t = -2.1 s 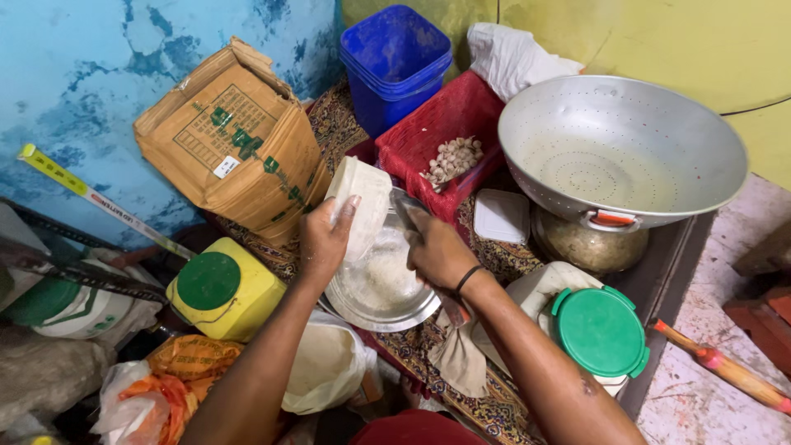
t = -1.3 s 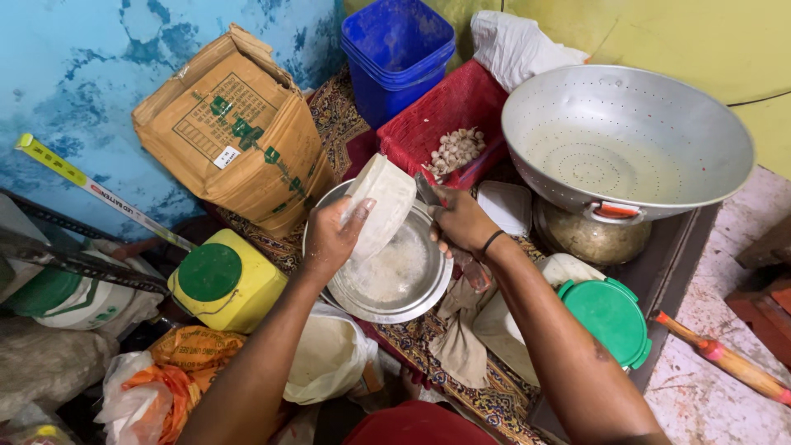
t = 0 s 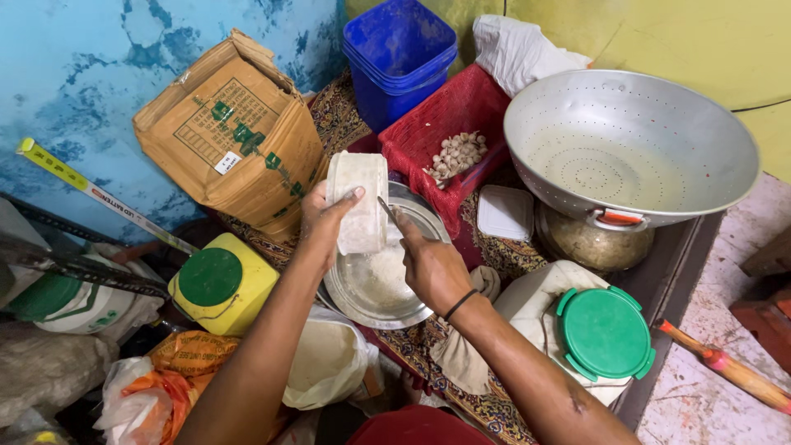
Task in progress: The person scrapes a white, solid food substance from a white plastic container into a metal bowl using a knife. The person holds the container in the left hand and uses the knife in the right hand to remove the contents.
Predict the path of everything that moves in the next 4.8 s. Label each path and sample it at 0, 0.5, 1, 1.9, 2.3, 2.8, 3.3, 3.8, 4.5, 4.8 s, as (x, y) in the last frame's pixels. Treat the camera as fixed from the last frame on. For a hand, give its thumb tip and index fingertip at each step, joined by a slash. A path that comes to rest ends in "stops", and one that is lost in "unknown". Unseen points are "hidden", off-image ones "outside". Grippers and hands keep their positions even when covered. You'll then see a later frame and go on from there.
white plastic container: (358, 201) (365, 201) (366, 203) (367, 186) (370, 175) (371, 180) (370, 182) (365, 185) (356, 190) (355, 190)
knife with brown handle: (410, 245) (428, 244) (423, 235) (430, 246) (427, 242) (431, 246) (430, 247) (421, 261) (408, 265) (407, 263)
left hand: (361, 193)/(357, 180) (370, 200)/(366, 189) (367, 203)/(365, 191) (368, 191)/(367, 178) (372, 185)/(370, 174) (374, 186)/(371, 173) (373, 188)/(370, 176) (369, 187)/(364, 180) (360, 181)/(358, 170) (359, 177)/(357, 166)
right hand: (410, 252)/(400, 210) (411, 228)/(409, 199) (415, 225)/(415, 195) (412, 219)/(416, 189) (413, 218)/(418, 186) (412, 221)/(414, 192) (411, 221)/(413, 193) (402, 240)/(405, 210) (401, 260)/(405, 226) (401, 259)/(403, 226)

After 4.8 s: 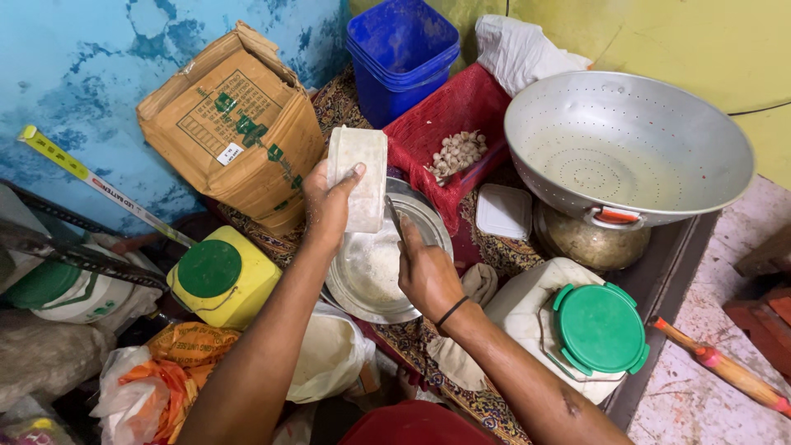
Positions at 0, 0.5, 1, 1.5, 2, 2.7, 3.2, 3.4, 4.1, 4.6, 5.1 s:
white plastic container: (357, 179) (356, 175) (352, 159) (356, 169) (351, 174) (336, 168) (342, 164) (353, 170) (360, 180) (346, 167) (345, 170)
knife with brown handle: (408, 253) (408, 253) (408, 261) (411, 250) (412, 238) (401, 247) (402, 247) (409, 238) (420, 231) (408, 243) (407, 247)
left hand: (362, 167)/(360, 157) (358, 163)/(357, 154) (347, 143)/(345, 131) (348, 150)/(348, 138) (355, 160)/(353, 151) (335, 154)/(333, 148) (343, 152)/(340, 145) (358, 161)/(352, 151) (366, 169)/(359, 161) (346, 148)/(343, 138) (346, 154)/(346, 148)
right hand: (401, 249)/(404, 216) (401, 252)/(403, 217) (402, 261)/(399, 231) (402, 252)/(402, 218) (403, 231)/(398, 203) (389, 243)/(386, 216) (393, 245)/(394, 214) (402, 231)/(400, 203) (406, 217)/(407, 190) (399, 237)/(397, 209) (394, 243)/(393, 216)

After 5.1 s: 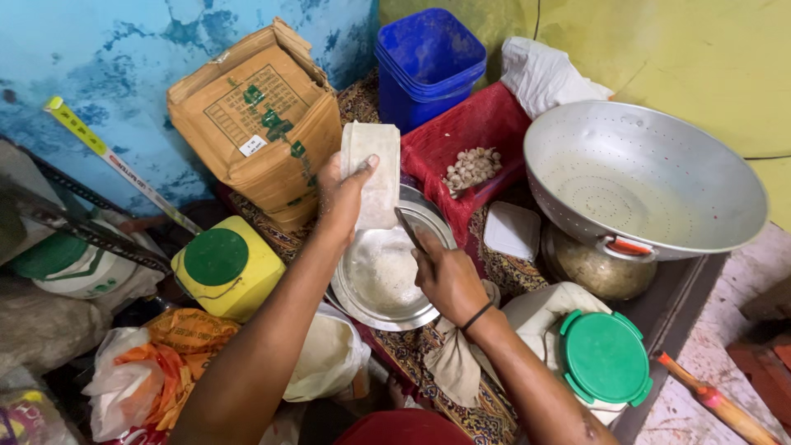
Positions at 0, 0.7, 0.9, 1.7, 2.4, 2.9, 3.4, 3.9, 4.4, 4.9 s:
white plastic container: (371, 174) (389, 188) (390, 190) (391, 189) (388, 191) (393, 185) (395, 187) (388, 191) (385, 192) (391, 207)
knife with brown handle: (425, 257) (418, 250) (415, 253) (422, 247) (427, 243) (404, 251) (412, 247) (421, 246) (432, 244) (440, 229)
left hand: (374, 159)/(373, 153) (409, 190)/(384, 168) (407, 191)/(383, 166) (410, 191)/(380, 167) (377, 183)/(368, 172) (379, 189)/(373, 176) (379, 185)/(373, 174) (369, 180)/(365, 172) (363, 179)/(364, 168) (368, 180)/(380, 177)
right hand: (413, 252)/(414, 224) (407, 235)/(417, 243) (401, 236)/(412, 242) (411, 230)/(415, 239) (418, 212)/(421, 233) (392, 222)/(394, 239) (402, 219)/(400, 235) (409, 217)/(415, 232) (419, 210)/(426, 227) (403, 230)/(438, 227)

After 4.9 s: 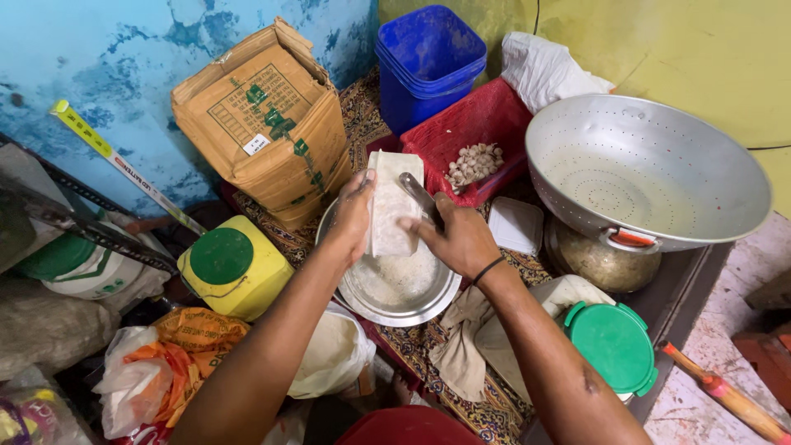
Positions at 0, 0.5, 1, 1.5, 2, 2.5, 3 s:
white plastic container: (393, 203) (390, 212) (386, 214) (376, 212) (380, 212) (373, 217) (374, 221)
knife with brown handle: (442, 222) (439, 234) (435, 246) (429, 253) (424, 243) (424, 241) (421, 248)
left hand: (370, 176)/(382, 173) (377, 179)/(389, 181) (368, 178)/(382, 179) (394, 203)/(369, 180) (387, 210)/(381, 187) (391, 207)/(381, 195) (380, 204)/(378, 196)
right hand: (406, 224)/(441, 220) (396, 247)/(438, 231) (395, 244)/(434, 252) (403, 235)/(412, 236) (397, 231)/(422, 201) (396, 227)/(413, 210) (394, 235)/(420, 208)

